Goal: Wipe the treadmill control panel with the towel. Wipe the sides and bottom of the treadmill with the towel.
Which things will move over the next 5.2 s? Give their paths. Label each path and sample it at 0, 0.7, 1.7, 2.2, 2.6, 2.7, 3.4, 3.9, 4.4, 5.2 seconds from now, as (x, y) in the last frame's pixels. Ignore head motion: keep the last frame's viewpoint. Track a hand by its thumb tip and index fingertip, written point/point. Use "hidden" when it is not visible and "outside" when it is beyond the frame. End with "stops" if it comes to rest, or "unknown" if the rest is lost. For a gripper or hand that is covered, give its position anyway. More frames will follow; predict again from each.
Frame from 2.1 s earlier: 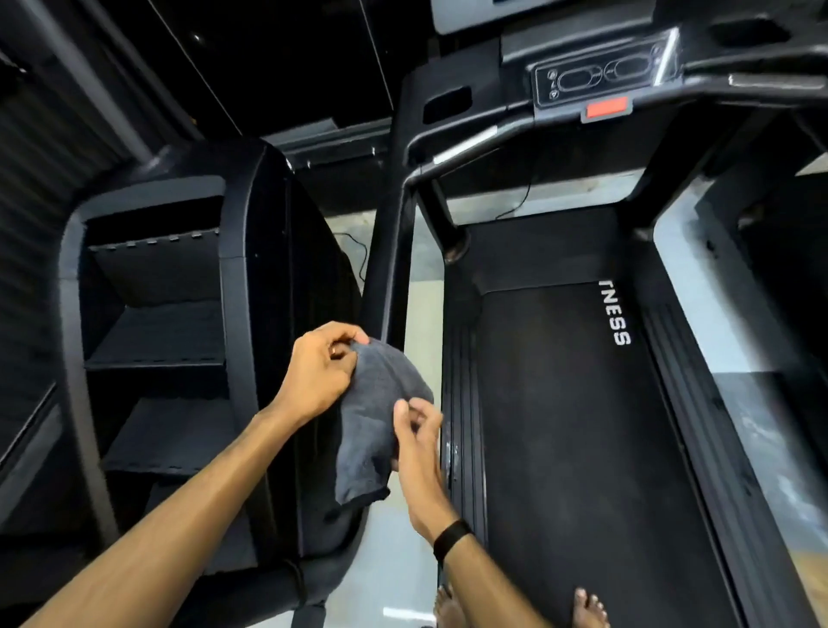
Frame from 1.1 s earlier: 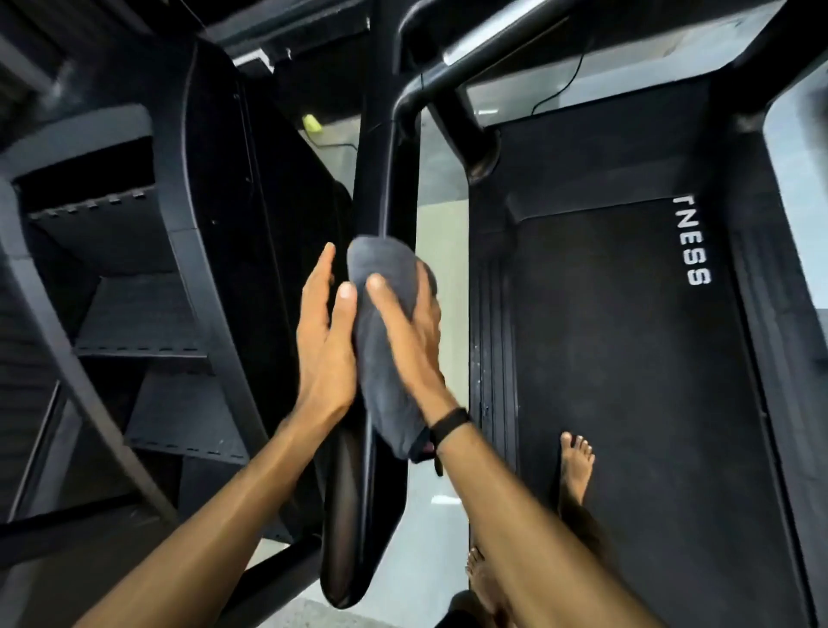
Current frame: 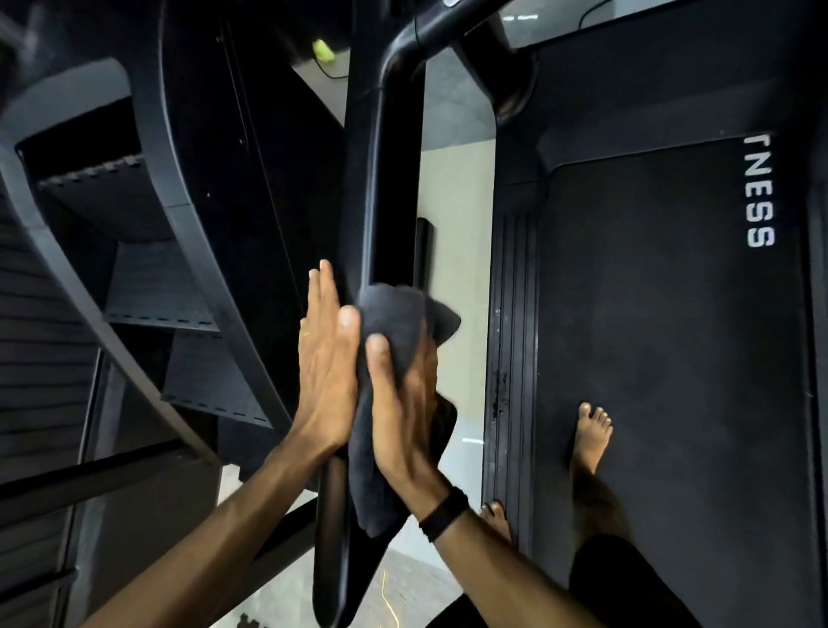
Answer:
gray and pink towel: (391, 399) (396, 348) (414, 202) outside outside outside outside outside outside outside
left hand: (325, 291)/(339, 271) (333, 280)/(349, 248) (346, 67)/(336, 54) (324, 71)/(308, 52) outside outside outside outside outside outside
right hand: (376, 334)/(412, 308) (400, 278)/(413, 264) (406, 144)/(408, 179) unknown

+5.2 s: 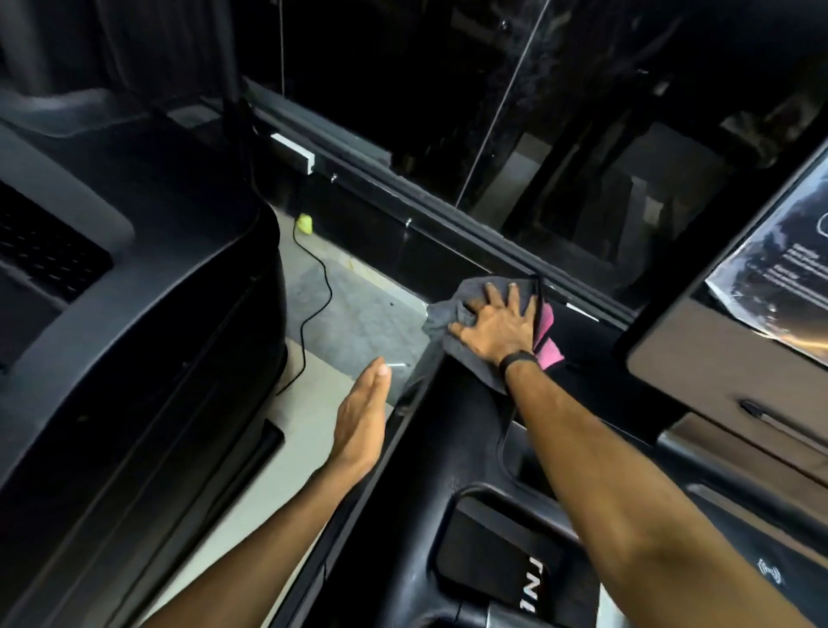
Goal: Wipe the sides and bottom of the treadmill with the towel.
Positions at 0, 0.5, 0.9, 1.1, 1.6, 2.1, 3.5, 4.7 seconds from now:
gray and pink towel: (489, 329) (471, 457) (610, 452) (663, 510) (732, 537) (741, 535) outside outside
left hand: (383, 368)/(383, 358) (407, 358)/(411, 362) (542, 404)/(524, 374) (606, 442)/(580, 404) (690, 502)/(652, 453) (724, 498)/(671, 434) (757, 555)/(724, 494) outside
right hand: (454, 326)/(471, 303) (427, 479)/(432, 445) (605, 437)/(616, 414) (662, 499)/(672, 484) (690, 535)/(699, 479) (740, 526)/(740, 465) outside outside

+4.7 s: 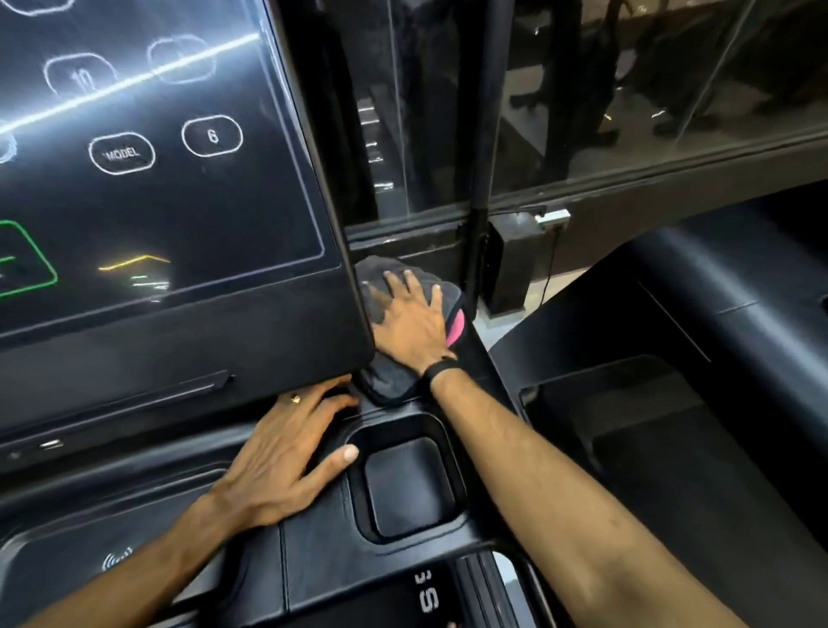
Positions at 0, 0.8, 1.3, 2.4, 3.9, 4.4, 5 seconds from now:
gray and pink towel: (406, 326) (467, 430) (475, 488) (380, 558) outside outside outside
left hand: (353, 440)/(352, 399) (347, 439)/(348, 388) (295, 461)/(309, 432) (300, 505)/(316, 436) (357, 541)/(381, 471) (323, 559)/(345, 475) (178, 598)/(234, 506)
right hand: (362, 312)/(372, 280) (425, 401)/(445, 353) (429, 460)/(468, 406) (382, 613)/(364, 529) outside outside outside

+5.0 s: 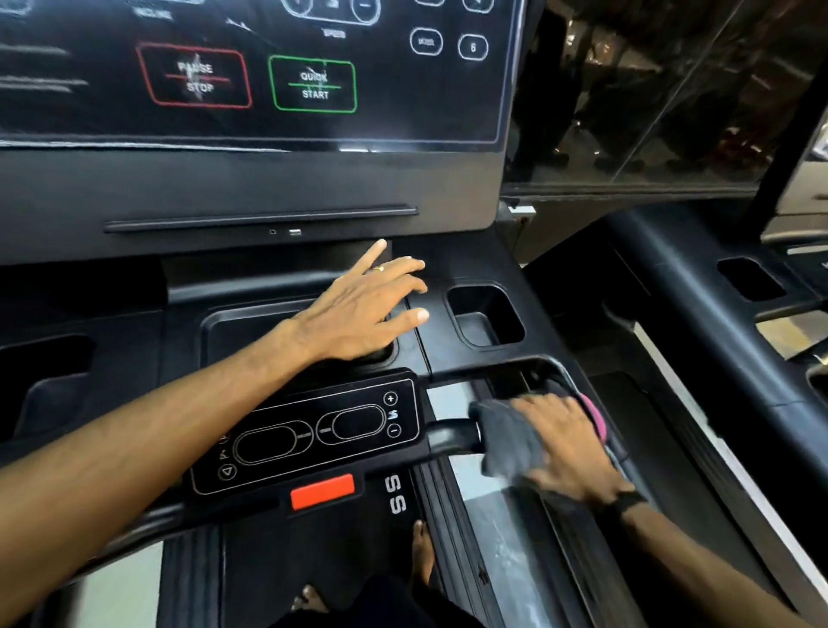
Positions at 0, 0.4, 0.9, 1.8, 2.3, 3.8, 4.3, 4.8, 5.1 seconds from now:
gray and pink towel: (533, 434) (512, 325) (473, 284) (256, 326) (250, 324) (750, 486) outside outside hidden
left hand: (421, 311)/(418, 289) (400, 247)/(404, 252) (377, 280)/(376, 289) (155, 316)/(157, 339) (225, 340)/(204, 329) (694, 426)/(752, 430) (724, 578)/(779, 593) outside outside
right hand: (502, 449)/(502, 405) (541, 277)/(527, 284) (458, 247)/(492, 234) (198, 366)/(196, 293) (252, 330)/(248, 300) outside outside outside unknown

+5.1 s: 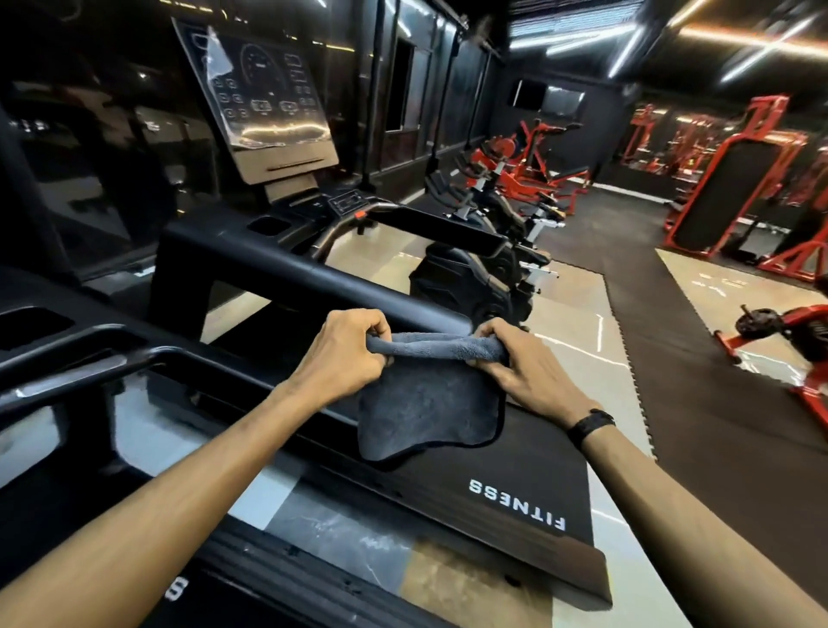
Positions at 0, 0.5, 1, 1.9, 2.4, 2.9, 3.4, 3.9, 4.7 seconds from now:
gray and pink towel: (430, 391) (559, 436) (522, 356) (473, 315) (460, 310) (459, 305) (446, 316) (406, 332) (413, 343)
left hand: (381, 362)/(382, 354) (519, 399)/(524, 384) (475, 343)/(490, 342) (446, 291)/(449, 289) (436, 292)/(433, 282) (420, 327)/(410, 326) (474, 342)/(474, 352) (480, 334)/(472, 360) (487, 339)/(484, 357)
right hand: (473, 360)/(481, 345) (591, 425)/(626, 413) (544, 350)/(566, 343) (488, 309)/(489, 298) (476, 296)/(475, 291) (469, 306)/(442, 309) (465, 322)/(448, 333) (441, 349)/(422, 355) (438, 357)/(423, 353)

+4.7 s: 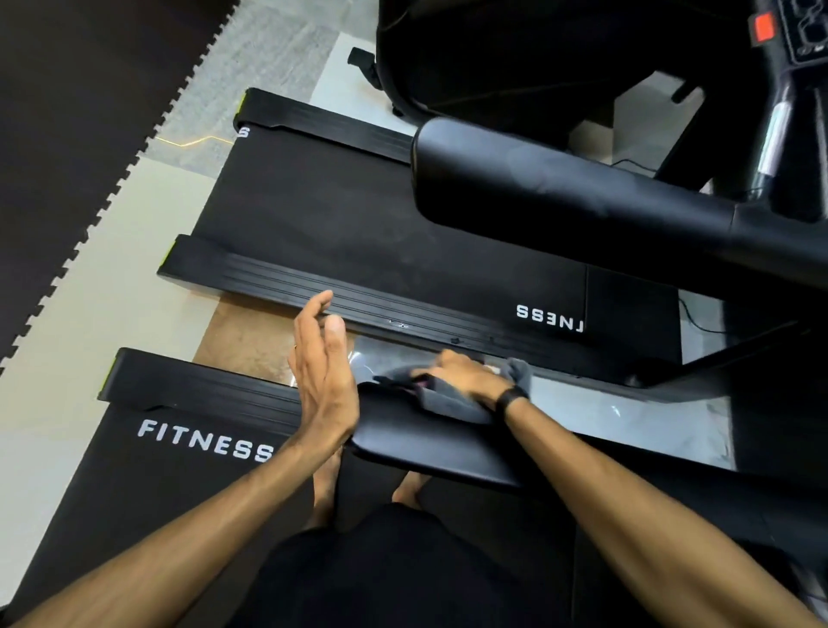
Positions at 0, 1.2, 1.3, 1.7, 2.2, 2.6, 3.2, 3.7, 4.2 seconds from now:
gray and pink towel: (459, 391) (514, 461) (592, 479) (601, 427) (640, 482) (684, 450) (685, 503) (766, 494) (681, 464)
left hand: (327, 319)/(333, 294) (482, 331)/(488, 318) (517, 347)/(519, 333) (521, 356)/(514, 357) (623, 366)/(604, 377) (619, 355)/(604, 380) (701, 404)/(648, 416) (707, 414)/(645, 420) (735, 392)/(664, 402)
right hand: (406, 370)/(433, 384) (473, 439)/(478, 414) (552, 452)/(550, 430) (555, 397)/(569, 405) (636, 469)/(610, 451) (633, 421)/(635, 433) (644, 470)/(638, 449) (730, 446)/(727, 461) (647, 431)/(639, 440)

